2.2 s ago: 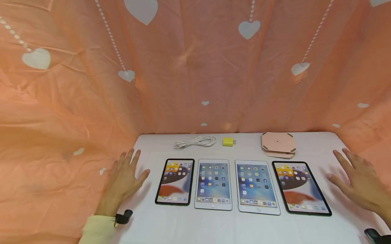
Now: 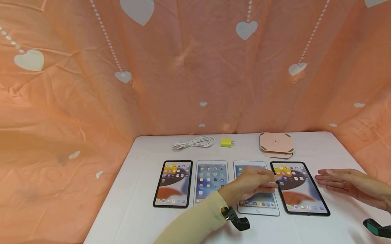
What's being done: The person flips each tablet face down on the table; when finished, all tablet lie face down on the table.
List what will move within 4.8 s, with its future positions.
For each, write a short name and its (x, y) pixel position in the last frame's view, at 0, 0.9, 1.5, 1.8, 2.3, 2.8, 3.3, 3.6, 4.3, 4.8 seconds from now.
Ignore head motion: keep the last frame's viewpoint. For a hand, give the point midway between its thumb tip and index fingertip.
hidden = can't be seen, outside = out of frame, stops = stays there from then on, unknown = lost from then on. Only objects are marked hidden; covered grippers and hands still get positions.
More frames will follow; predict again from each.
large gray tablet with black bezel: (299, 188) (299, 188) (314, 180) (310, 178) (297, 178) (286, 177) (287, 180) (291, 182) (300, 186) (300, 188)
left hand: (274, 177) (274, 171) (282, 169) (292, 155) (294, 144) (280, 145) (274, 151) (277, 153) (281, 163) (275, 163)
right hand: (321, 174) (319, 174) (329, 156) (321, 153) (300, 152) (294, 158) (300, 163) (301, 166) (310, 169) (312, 166)

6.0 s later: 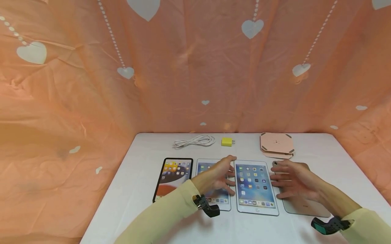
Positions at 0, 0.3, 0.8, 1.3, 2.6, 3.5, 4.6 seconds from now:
gold tablet with white bezel: (255, 187) (257, 186) (268, 181) (260, 179) (242, 181) (254, 185) (257, 188)
left hand: (234, 165) (241, 164) (251, 163) (260, 144) (225, 150) (235, 159) (211, 162)
right hand: (273, 164) (270, 162) (281, 153) (266, 149) (256, 167) (269, 164) (260, 161)

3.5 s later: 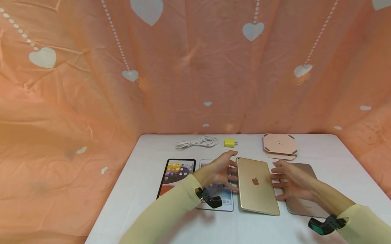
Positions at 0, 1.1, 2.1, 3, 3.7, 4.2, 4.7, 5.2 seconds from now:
gold tablet with white bezel: (215, 185) (215, 185) (215, 185) (221, 184) (229, 180) (222, 178) (210, 177) (203, 177)
left hand: (238, 160) (214, 162) (195, 165) (210, 168) (221, 158) (226, 149) (207, 145) (194, 148)
right hand: (272, 165) (262, 161) (234, 168) (236, 166) (241, 158) (228, 154) (211, 152) (210, 158)

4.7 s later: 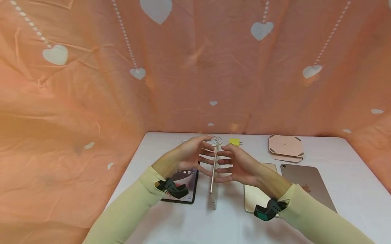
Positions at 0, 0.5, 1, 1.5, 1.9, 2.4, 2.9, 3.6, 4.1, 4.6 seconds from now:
gold tablet with white bezel: (214, 176) (207, 176) (207, 178) (215, 181) (219, 182) stops
left hand: (212, 144) (199, 147) (192, 153) (198, 160) (204, 163) (202, 161) (170, 157) (160, 164) (165, 165) (174, 166)
right hand: (216, 151) (215, 157) (226, 167) (231, 168) (235, 168) (236, 166) (220, 161) (198, 165) (194, 165) (195, 160)

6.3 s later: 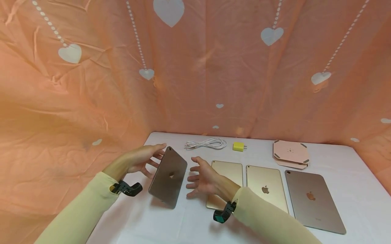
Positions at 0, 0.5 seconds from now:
left hand: (165, 151) (163, 161)

